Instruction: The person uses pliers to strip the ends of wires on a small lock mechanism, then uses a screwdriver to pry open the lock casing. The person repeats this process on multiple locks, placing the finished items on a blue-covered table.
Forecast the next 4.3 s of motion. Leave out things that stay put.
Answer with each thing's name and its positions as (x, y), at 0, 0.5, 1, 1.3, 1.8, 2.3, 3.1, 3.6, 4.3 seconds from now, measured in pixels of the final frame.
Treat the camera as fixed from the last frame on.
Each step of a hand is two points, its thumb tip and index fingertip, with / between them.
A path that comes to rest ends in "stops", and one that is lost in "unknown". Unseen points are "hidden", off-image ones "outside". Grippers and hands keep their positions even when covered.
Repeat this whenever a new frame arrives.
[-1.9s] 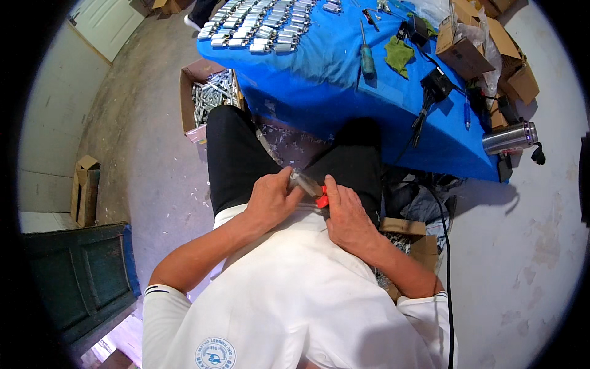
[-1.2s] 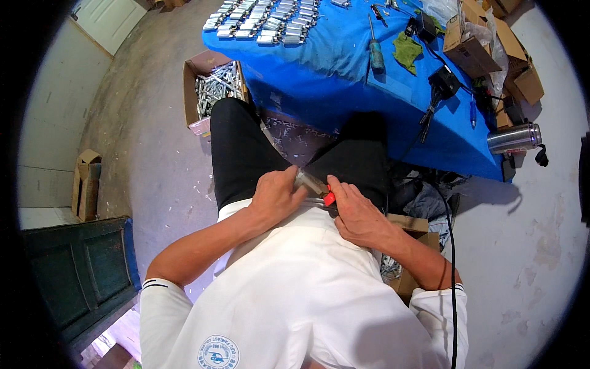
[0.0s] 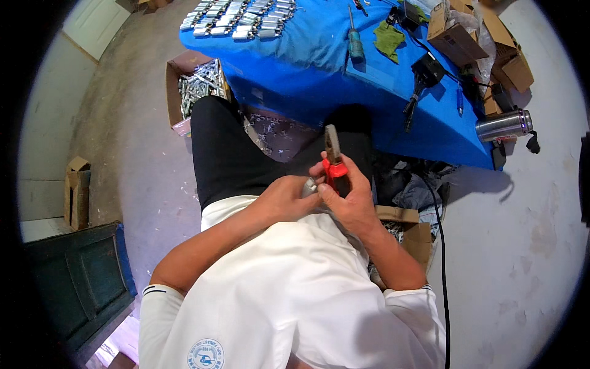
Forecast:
red-handled pliers: (336, 166) (329, 157) (328, 138) (323, 132) (353, 112) (333, 110) (313, 124) (330, 177) (333, 181)
small silver lock mechanism: (307, 188) (302, 187) (300, 159) (302, 153) (322, 128) (306, 119) (302, 153) (287, 165) (290, 167)
left hand: (321, 195)/(309, 200) (318, 189)/(310, 201) (290, 138)/(306, 171) (284, 128)/(309, 158) (245, 91)/(281, 113) (262, 89)/(292, 109) (307, 159)/(312, 171) (294, 172)/(300, 177) (299, 173)/(305, 176)
right hand: (320, 188)/(324, 156) (316, 182)/(317, 153) (314, 159)/(315, 132) (311, 154)/(311, 127) (334, 128)/(337, 105) (312, 124)/(323, 99) (312, 146)/(301, 116) (320, 205)/(314, 178) (350, 206)/(348, 165)

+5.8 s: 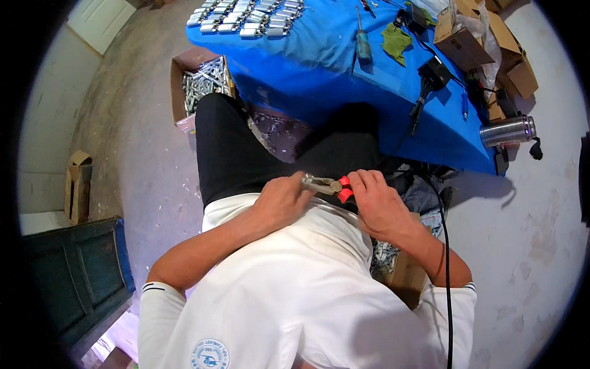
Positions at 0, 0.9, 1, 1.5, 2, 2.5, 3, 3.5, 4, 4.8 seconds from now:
red-handled pliers: (342, 188) (340, 193) (340, 191) (338, 196) (333, 195) (330, 195) (330, 198) (328, 200) (328, 200) (346, 173)
left hand: (311, 192)/(302, 188) (312, 191)/(303, 190) (309, 189)/(302, 187) (309, 191)/(302, 190) (305, 188)/(297, 185) (302, 189)/(294, 185) (302, 189)/(294, 185) (301, 191)/(291, 187) (302, 191)/(289, 187) (313, 190)/(301, 197)
right hand: (365, 207)/(353, 176) (357, 215)/(349, 183) (355, 211)/(351, 178) (353, 216)/(346, 185) (345, 217)/(342, 187) (341, 217)/(343, 184) (341, 220)/(340, 197) (337, 219)/(340, 202) (337, 220)/(339, 206) (359, 185)/(355, 154)

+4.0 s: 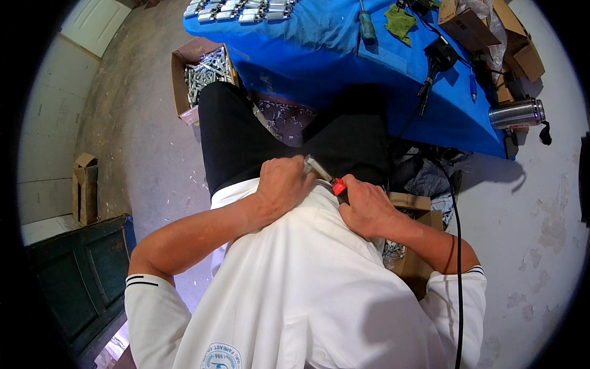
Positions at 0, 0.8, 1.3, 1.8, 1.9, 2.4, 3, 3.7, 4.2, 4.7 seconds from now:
red-handled pliers: (336, 184) (354, 156) (353, 158) (357, 148) (356, 150) (352, 151) (335, 148) (349, 148) (347, 151) (343, 148)
left hand: (310, 177)/(297, 173) (321, 175)/(309, 182) (321, 184)/(309, 191) (327, 185)/(311, 192) (328, 184)/(311, 192) (325, 184)/(310, 190) (328, 182)/(318, 189) (305, 144)/(292, 170) (306, 141)/(297, 169) (308, 142)/(304, 169)
right hand: (346, 205)/(349, 190) (368, 169)/(362, 136) (367, 158)/(360, 134) (371, 145)/(362, 123) (370, 145)/(361, 124) (367, 148)/(357, 127) (324, 165)/(316, 153) (325, 159)/(327, 152) stops

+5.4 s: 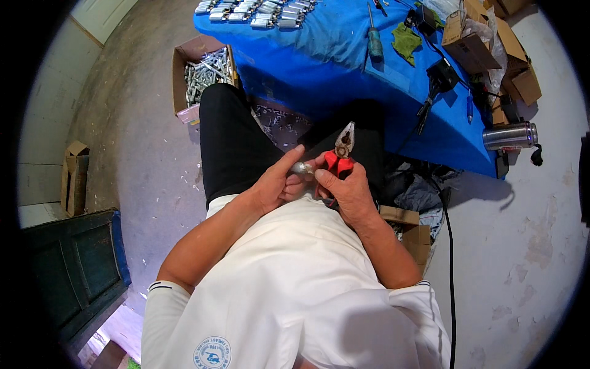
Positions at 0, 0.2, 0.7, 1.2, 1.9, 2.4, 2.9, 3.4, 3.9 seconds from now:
red-handled pliers: (339, 160) (341, 161) (338, 162) (341, 152) (414, 150) (57, 127) (326, 142) (371, 167) (356, 168)
small silver lock mechanism: (301, 168) (301, 167) (300, 164) (305, 165) (377, 146) (50, 254) (207, 248) (340, 172) (328, 167)
left hand: (299, 147)/(324, 163) (297, 142)/(293, 172) (298, 140)/(320, 155) (305, 145)/(315, 164) (344, 144)/(342, 185) (389, 187)/(374, 211) (364, 159)/(359, 187) (326, 144)/(334, 172) (326, 154)/(336, 165)
right hand: (317, 174)/(316, 165) (317, 172)/(316, 162) (314, 169)/(314, 156) (320, 158)/(320, 153) (390, 139)/(392, 137) (35, 194)/(38, 188) (231, 212)/(220, 185) (356, 164)/(358, 162) (337, 171)/(342, 166)

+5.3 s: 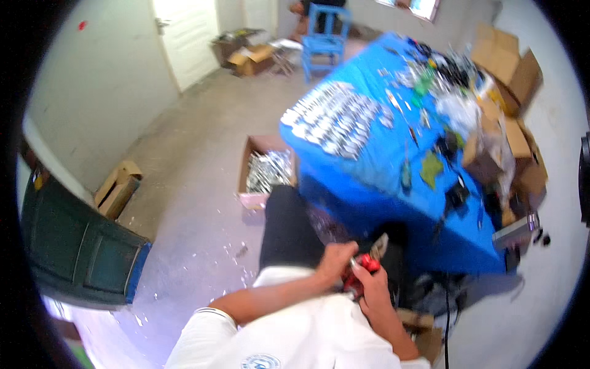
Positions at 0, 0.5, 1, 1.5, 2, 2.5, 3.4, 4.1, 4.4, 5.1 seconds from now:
red-handled pliers: (369, 262) (367, 274) (374, 283) (366, 282) (364, 285) (362, 286) (370, 286) (359, 284) stops
small silver lock mechanism: (352, 262) (336, 257) (339, 264) (340, 269) (339, 270) (337, 269) (336, 262) (340, 258) (343, 257) (345, 256)
left hand: (355, 251)/(352, 260) (338, 238)/(336, 259) (341, 248)/(339, 265) (344, 254)/(341, 269) (341, 254)/(338, 269) (340, 255)/(337, 270) (336, 245)/(335, 262) (335, 240)/(336, 260) (338, 240)/(336, 260) (341, 243)/(335, 261)
right hand: (355, 268)/(356, 263) (353, 293)/(353, 269) (378, 298)/(386, 268) (377, 298)/(379, 271) (374, 299)/(374, 278) (373, 299)/(371, 280) (369, 302)/(369, 284) (368, 302)/(362, 286) (369, 299)/(362, 289) (363, 299)/(359, 290)

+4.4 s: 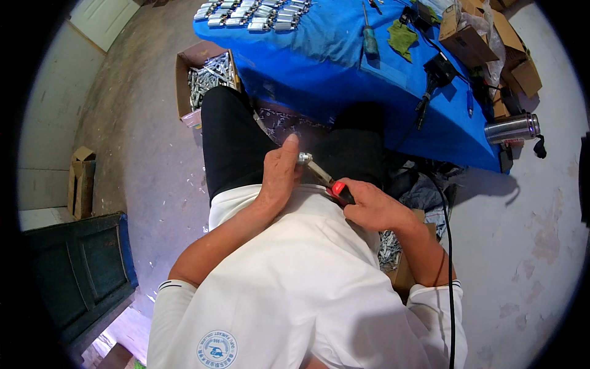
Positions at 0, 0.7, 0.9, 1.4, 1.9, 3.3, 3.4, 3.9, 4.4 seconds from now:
right hand: (349, 208)/(339, 194) (342, 208)/(335, 196) (341, 207)/(337, 194) (350, 213)/(348, 197) (354, 204)/(350, 177) (345, 199)/(345, 172) (344, 198)/(345, 171) (339, 193)/(340, 171) (336, 192)/(339, 172)

